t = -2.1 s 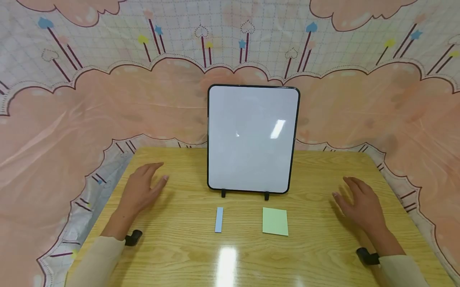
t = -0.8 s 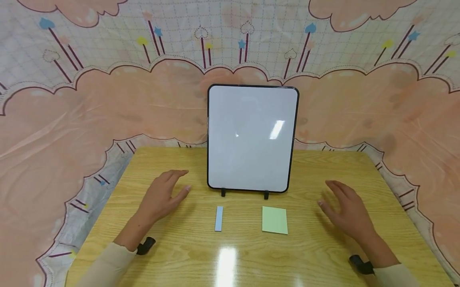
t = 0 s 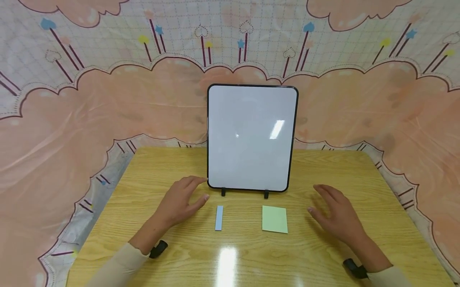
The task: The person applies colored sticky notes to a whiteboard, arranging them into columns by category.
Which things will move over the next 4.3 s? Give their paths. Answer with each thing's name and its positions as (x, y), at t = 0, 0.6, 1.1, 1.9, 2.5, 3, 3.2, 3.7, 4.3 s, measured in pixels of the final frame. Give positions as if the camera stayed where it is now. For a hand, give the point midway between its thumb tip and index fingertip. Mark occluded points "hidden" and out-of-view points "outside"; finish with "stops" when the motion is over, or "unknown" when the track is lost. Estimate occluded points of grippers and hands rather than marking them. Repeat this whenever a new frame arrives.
left hand: (203, 188) (214, 193) (225, 198) (242, 206) (252, 210) (257, 213) (258, 214) (261, 215) (263, 220)
right hand: (307, 198) (300, 200) (293, 204) (284, 209) (275, 215) (272, 218) (271, 219) stops

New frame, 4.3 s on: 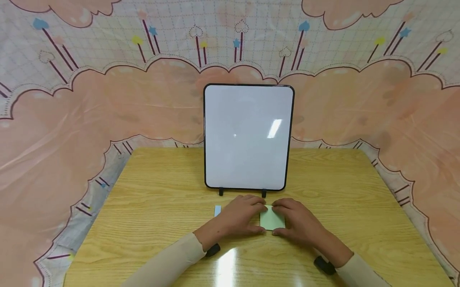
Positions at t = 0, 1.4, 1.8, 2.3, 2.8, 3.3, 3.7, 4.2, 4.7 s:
left hand: (262, 220) (261, 216) (266, 224) (272, 234) (272, 242) (269, 244) (267, 239) stops

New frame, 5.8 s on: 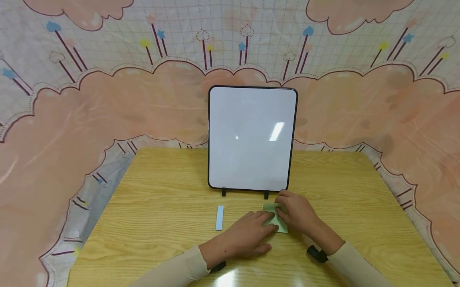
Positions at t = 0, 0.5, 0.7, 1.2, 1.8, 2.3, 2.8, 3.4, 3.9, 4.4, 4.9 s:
light green square sticky note: (274, 207) (274, 206) (274, 206) (274, 202) (271, 194) (273, 187) (274, 181) (274, 175) (272, 167) (274, 159) (275, 152)
right hand: (271, 209) (271, 208) (271, 207) (270, 201) (271, 197) (273, 189) (274, 182) (272, 175) (271, 167) (273, 159) (274, 152)

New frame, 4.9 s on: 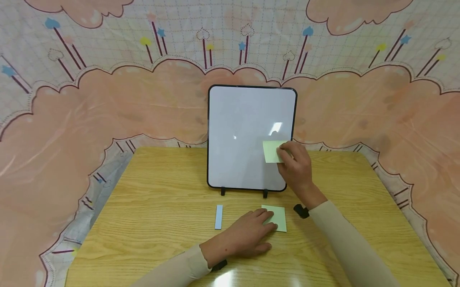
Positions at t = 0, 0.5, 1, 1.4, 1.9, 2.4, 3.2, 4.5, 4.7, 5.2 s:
light green square sticky note: (275, 151) (275, 147) (274, 141) (274, 137) (273, 132) stops
right hand: (274, 152) (274, 147) (272, 142) (272, 138) (271, 133) (271, 130) (268, 128) (268, 131) (267, 132) (265, 134)

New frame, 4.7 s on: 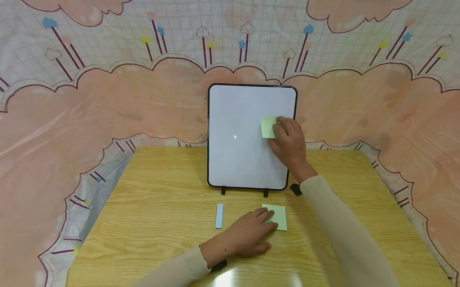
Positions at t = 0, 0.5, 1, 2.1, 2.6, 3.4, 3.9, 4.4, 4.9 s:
left hand: (270, 234) (269, 235) (270, 235) (266, 185) (264, 162) (270, 138) (273, 133) unknown

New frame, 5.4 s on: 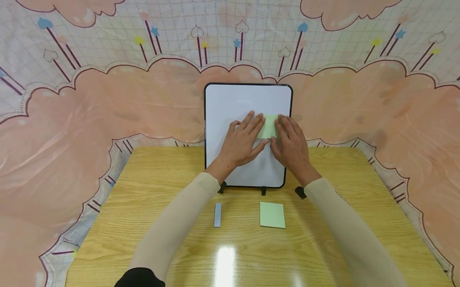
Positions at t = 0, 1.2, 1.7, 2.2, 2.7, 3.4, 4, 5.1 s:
left hand: (261, 130) (256, 141) (254, 149) (254, 158) (254, 170) (254, 183) (254, 191) (257, 207)
right hand: (269, 128) (270, 138) (270, 145) (267, 154) (268, 166) (268, 178) (267, 188) (263, 206)

